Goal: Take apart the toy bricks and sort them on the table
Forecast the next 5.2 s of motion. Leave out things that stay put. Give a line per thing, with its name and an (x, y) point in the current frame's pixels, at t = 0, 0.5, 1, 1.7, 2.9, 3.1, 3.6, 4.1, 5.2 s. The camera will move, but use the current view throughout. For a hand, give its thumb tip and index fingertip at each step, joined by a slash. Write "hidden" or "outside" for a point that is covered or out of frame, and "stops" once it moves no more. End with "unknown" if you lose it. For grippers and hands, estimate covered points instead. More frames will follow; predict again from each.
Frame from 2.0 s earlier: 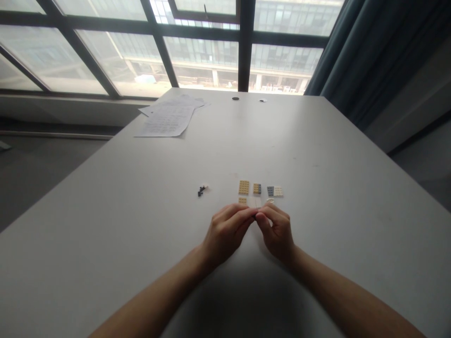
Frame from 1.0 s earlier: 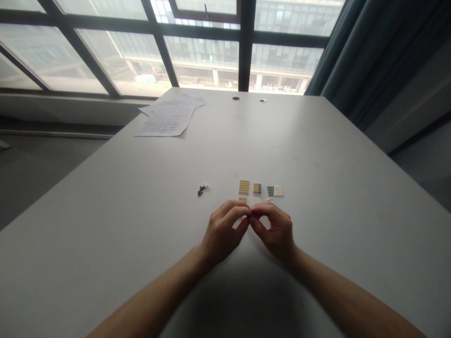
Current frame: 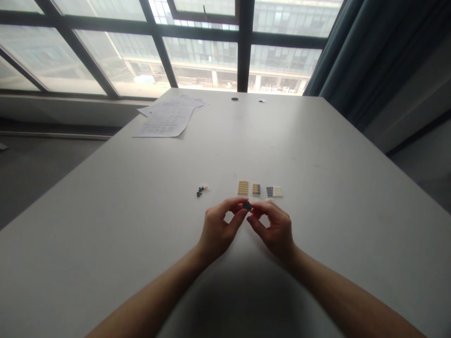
black square brick block: (247, 206) (249, 207) (251, 209) (250, 208) (252, 208) (251, 211) (250, 218) (248, 217) hidden
small white brick block: (206, 188) (206, 188) (206, 188) (206, 188) (206, 188) (206, 188) (206, 188) (206, 188) (243, 218)
left hand: (245, 211)/(247, 203) (250, 213)/(245, 207) (249, 213)/(248, 207) (249, 213)/(246, 212) (242, 209)/(245, 205) (233, 209)/(239, 208) (242, 223)/(248, 217) (219, 197)/(217, 192) (243, 225)/(244, 220)
right hand: (251, 217)/(251, 207) (253, 215)/(251, 207) (256, 214)/(250, 204) (256, 212)/(252, 208) (254, 212)/(253, 205) (254, 215)/(251, 208) (253, 220)/(248, 215) (253, 218)/(249, 210) (253, 220)/(249, 216)

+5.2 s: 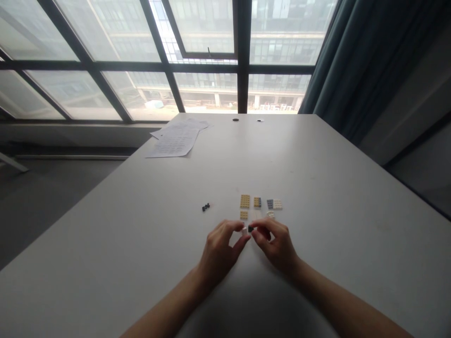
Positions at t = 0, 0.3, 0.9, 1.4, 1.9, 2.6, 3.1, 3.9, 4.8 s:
small white brick block: (245, 229) (252, 229) (265, 228) (262, 229) (262, 229) hidden hidden hidden hidden
bunch of small dark pieces: (206, 207) (206, 207) (206, 207) (206, 207) (205, 207) (248, 223) (264, 226) (265, 221) (265, 226)
left hand: (247, 237)/(247, 232) (245, 239)/(251, 237) (233, 227)/(235, 224) (224, 216)/(224, 214) (210, 209)/(207, 203) (245, 224)/(248, 220) (263, 226)/(264, 223) (263, 224)/(256, 219) (265, 229)/(261, 230)
right hand: (255, 232)/(252, 229) (250, 236)/(248, 236) (269, 225)/(268, 226) (264, 229)/(264, 230) (265, 229)/(264, 228) (263, 229)/(262, 223) (266, 225)/(265, 225) (271, 222)/(271, 221) (268, 229)/(269, 222)

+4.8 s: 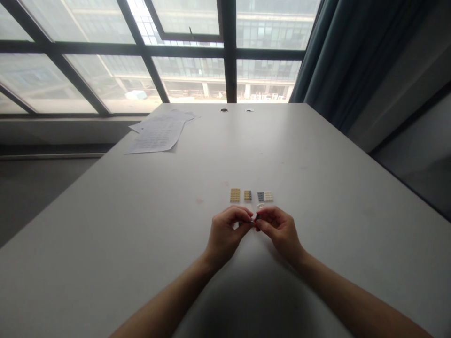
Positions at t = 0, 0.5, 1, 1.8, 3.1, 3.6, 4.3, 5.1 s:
bunch of small dark pieces: (254, 220) (255, 218) (254, 217) hidden (261, 227) (261, 225) (264, 224) (262, 221)
left hand: (254, 223)/(250, 224) (254, 222)/(251, 221) (250, 220)/(252, 218) (252, 224)/(255, 224) (258, 237)/(259, 232) (261, 239)/(260, 233) (259, 238)/(261, 230) (253, 227)/(255, 216)
right hand: (257, 223)/(259, 216) (256, 224)/(259, 219) (260, 223)/(263, 221) (259, 224)/(259, 226) (267, 223)/(265, 223) (269, 222)/(264, 226) (270, 226)/(265, 226) (265, 224)/(262, 220)

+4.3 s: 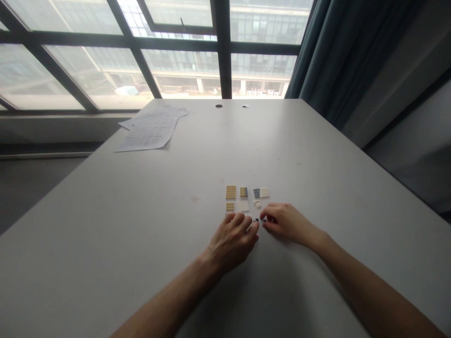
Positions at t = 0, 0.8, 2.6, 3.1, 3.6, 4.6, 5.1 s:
left hand: (256, 235)/(258, 227) (250, 224)/(251, 213) (232, 208)/(233, 207) stops
right hand: (267, 222)/(262, 222) (262, 221)/(258, 216) (260, 197)/(255, 189) (261, 196)/(256, 189) (262, 195)/(257, 189) (261, 197)/(256, 190) (257, 197)/(254, 190)

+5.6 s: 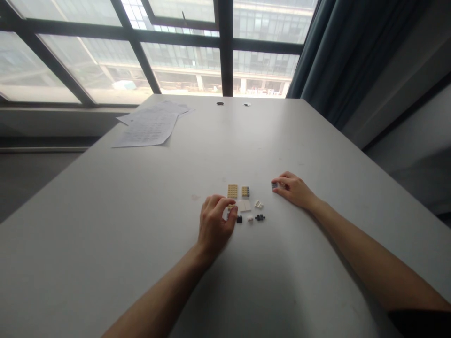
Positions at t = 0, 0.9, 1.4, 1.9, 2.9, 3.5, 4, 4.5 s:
gray and cream plate group: (278, 186) (287, 184) (297, 181) stops
tan and gray plate group: (246, 192) (247, 191) (281, 181) stops
left hand: (234, 207)/(235, 206) (248, 192)/(252, 193) (280, 183)/(283, 184) (279, 183)/(277, 170) (234, 195)/(237, 185) (239, 202)/(243, 187) (242, 202)/(244, 192) (232, 197)/(239, 184)
right hand: (275, 189)/(271, 184) (283, 186)/(280, 180) (293, 184)/(289, 179) (296, 183)/(295, 171) (267, 206)/(261, 202) (269, 206)/(264, 203) stops

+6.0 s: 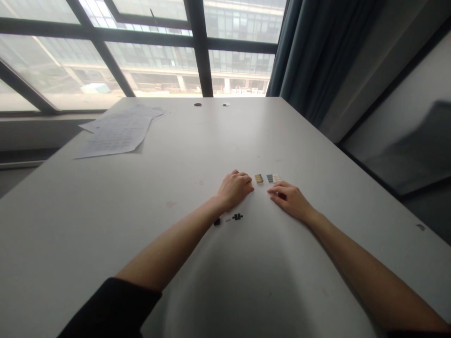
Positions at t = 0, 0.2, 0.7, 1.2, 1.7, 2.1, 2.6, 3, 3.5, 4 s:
bunch of small dark pieces: (237, 217) (237, 217) (237, 217) (237, 217) (261, 209) (272, 205) (272, 205) (273, 203) stops
white flat plate group: (224, 206) (224, 206) (224, 206) (224, 206) (224, 206) (224, 205) (228, 205) (253, 203) (262, 200) (261, 201)
left hand: (252, 186)/(252, 185) (252, 186)/(253, 179) (229, 194)/(226, 180) (203, 226)/(204, 211) (206, 212)/(215, 209) (224, 211)/(231, 203) (229, 208)/(234, 203) (252, 207)/(256, 203) (262, 205)/(266, 199) (223, 210)/(224, 206)
right hand: (273, 196)/(268, 194) (273, 194)/(269, 192) (273, 198)/(269, 194) (238, 219)/(234, 215) (262, 211)/(258, 210) (274, 208)/(270, 206) (273, 207)/(270, 206) (275, 206)/(271, 204) (277, 205)/(274, 202) (281, 204)/(279, 203)

